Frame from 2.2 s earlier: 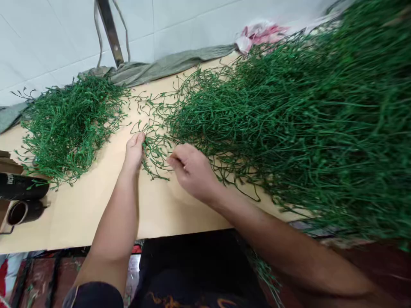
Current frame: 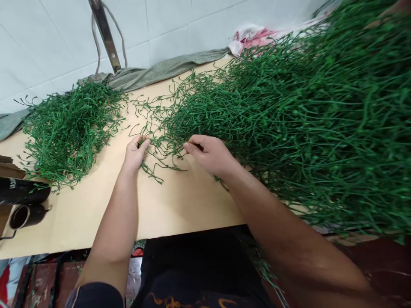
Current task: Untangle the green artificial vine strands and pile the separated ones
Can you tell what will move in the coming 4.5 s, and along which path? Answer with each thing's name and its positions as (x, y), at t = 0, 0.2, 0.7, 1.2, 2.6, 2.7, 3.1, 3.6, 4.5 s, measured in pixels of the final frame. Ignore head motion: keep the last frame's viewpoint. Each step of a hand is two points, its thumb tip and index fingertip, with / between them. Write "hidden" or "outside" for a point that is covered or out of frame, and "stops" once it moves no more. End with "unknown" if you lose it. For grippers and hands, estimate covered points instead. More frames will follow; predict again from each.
small bunch of green vine strands: (150, 152) (145, 148) (149, 147) (147, 152) (141, 148) (144, 149) (146, 150) (145, 151) (142, 149)
left hand: (151, 140)/(148, 141) (138, 131)/(136, 139) (146, 133)/(142, 141) (144, 134)/(142, 141) (131, 130)/(130, 140) (137, 131)/(135, 141) (144, 133)/(143, 141) (144, 133)/(143, 141) (137, 131)/(136, 143)
right hand: (183, 146)/(190, 155) (188, 160)/(200, 174) (192, 134)/(190, 130) (163, 165)/(169, 171) (156, 185)/(163, 196) (176, 151)/(176, 157) (162, 141)/(165, 139) (153, 143)/(155, 144) (149, 168)/(157, 177)

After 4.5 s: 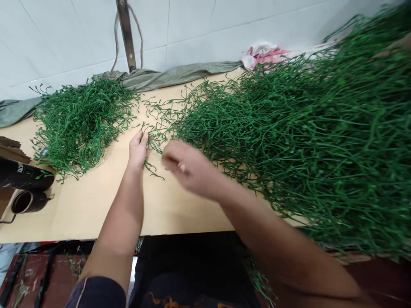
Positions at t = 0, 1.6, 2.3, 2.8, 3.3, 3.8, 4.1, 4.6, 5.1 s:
small bunch of green vine strands: (152, 147) (157, 155) (159, 154) (155, 153) (158, 153) (157, 155) (159, 154) (163, 155) (143, 153)
left hand: (149, 129)/(146, 141) (163, 137)/(155, 147) (162, 134)/(155, 146) (149, 132)/(150, 141) (159, 132)/(153, 144) (161, 133)/(153, 146) (162, 134)/(158, 146) (163, 134)/(160, 146) (143, 127)/(144, 138)
right hand: (164, 164)/(170, 173) (161, 150)/(171, 158) (177, 134)/(175, 148) (247, 102)/(238, 117) (169, 137)/(168, 133) (161, 146)/(169, 149) (172, 135)/(170, 146) (180, 124)/(183, 138) (214, 111)/(207, 131)

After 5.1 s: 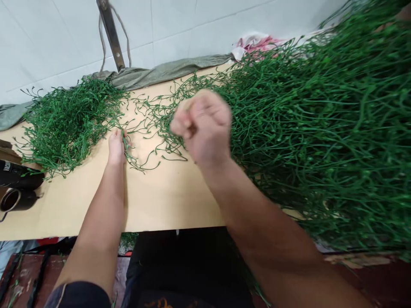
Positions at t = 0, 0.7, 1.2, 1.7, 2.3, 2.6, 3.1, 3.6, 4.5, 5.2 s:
small bunch of green vine strands: (129, 150) (138, 148) (140, 150) (140, 150) (140, 149) (142, 151) (145, 154) (152, 154) (150, 149) (150, 151)
left hand: (127, 123)/(129, 134) (138, 124)/(140, 134) (141, 125)/(142, 136) (141, 127)/(142, 136) (142, 128)/(141, 138) (144, 129)/(143, 138) (150, 134)/(148, 142) (157, 139)/(155, 141) (151, 127)/(147, 140) (150, 131)/(147, 140)
right hand: (183, 100)/(179, 121) (184, 115)/(192, 99) (166, 129)/(164, 127) (167, 129)/(164, 130) (165, 130)/(163, 133) (163, 132)/(161, 135) (153, 141)/(154, 144) (163, 128)/(164, 136) (162, 121)/(164, 131) (161, 124)/(167, 135)

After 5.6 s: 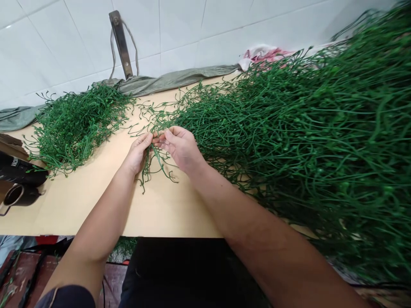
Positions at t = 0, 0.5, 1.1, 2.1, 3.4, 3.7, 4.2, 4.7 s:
left hand: (153, 133)/(160, 134) (166, 142)/(165, 140) (165, 141)/(163, 151) (162, 151)/(165, 154) (154, 139)/(159, 143) (149, 137)/(155, 137) (154, 138)/(157, 139) (155, 139)/(157, 142)
right hand: (160, 128)/(164, 138) (175, 120)/(178, 130) (174, 122)/(180, 129) (171, 123)/(175, 132) (208, 114)/(216, 104) (178, 133)/(181, 120) (160, 146)/(160, 137) (165, 139)/(163, 140)

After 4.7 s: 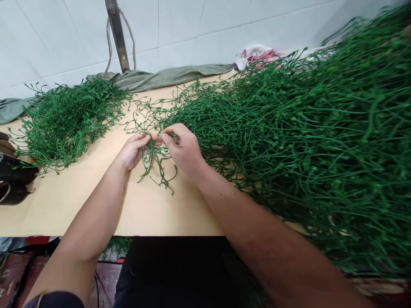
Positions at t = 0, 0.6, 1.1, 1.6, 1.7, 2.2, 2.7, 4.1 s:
small bunch of green vine strands: (153, 156) (153, 157) (145, 152) (151, 156) (152, 156) (151, 157) (142, 158) (145, 167)
left hand: (152, 136)/(154, 139) (156, 133)/(154, 139) (141, 131)/(142, 135) (150, 134)/(150, 135) (152, 135)/(152, 137) (145, 133)/(147, 135) (151, 135)/(150, 137) (161, 154)/(159, 153)
right hand: (162, 136)/(160, 137) (160, 129)/(166, 144) (207, 106)/(194, 113) (153, 149)/(153, 144) (155, 149)/(155, 146) (158, 142)/(159, 148) (152, 140)/(154, 151) (156, 152)/(164, 158)

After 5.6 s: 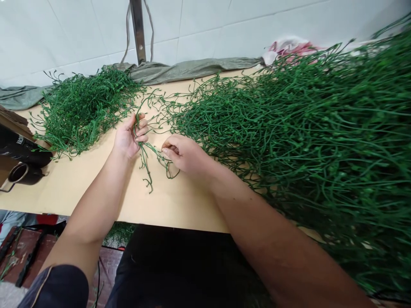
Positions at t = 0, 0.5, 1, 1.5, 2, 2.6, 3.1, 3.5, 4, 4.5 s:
small bunch of green vine strands: (141, 145) (116, 138) (121, 148) (110, 172) (79, 210) (54, 255) hidden hidden hidden hidden
loose green vine sprigs: (161, 103) (161, 103) (161, 103) (161, 103) (161, 103) (161, 103) (161, 103) (161, 103) (163, 101) (198, 91)
left hand: (133, 109)/(144, 115) (87, 99)/(100, 106) (122, 147)/(117, 142) (106, 177)/(108, 175) (89, 227)/(83, 210) (50, 259)/(53, 253) unknown
right hand: (164, 151)/(163, 155) (166, 149)/(166, 152) (164, 157)/(170, 152) (171, 148)/(173, 148) (171, 148)/(172, 148) (171, 148)/(173, 149) (172, 146)/(174, 148) (172, 145)/(173, 147) (169, 144)/(169, 144) (167, 142)/(167, 143)

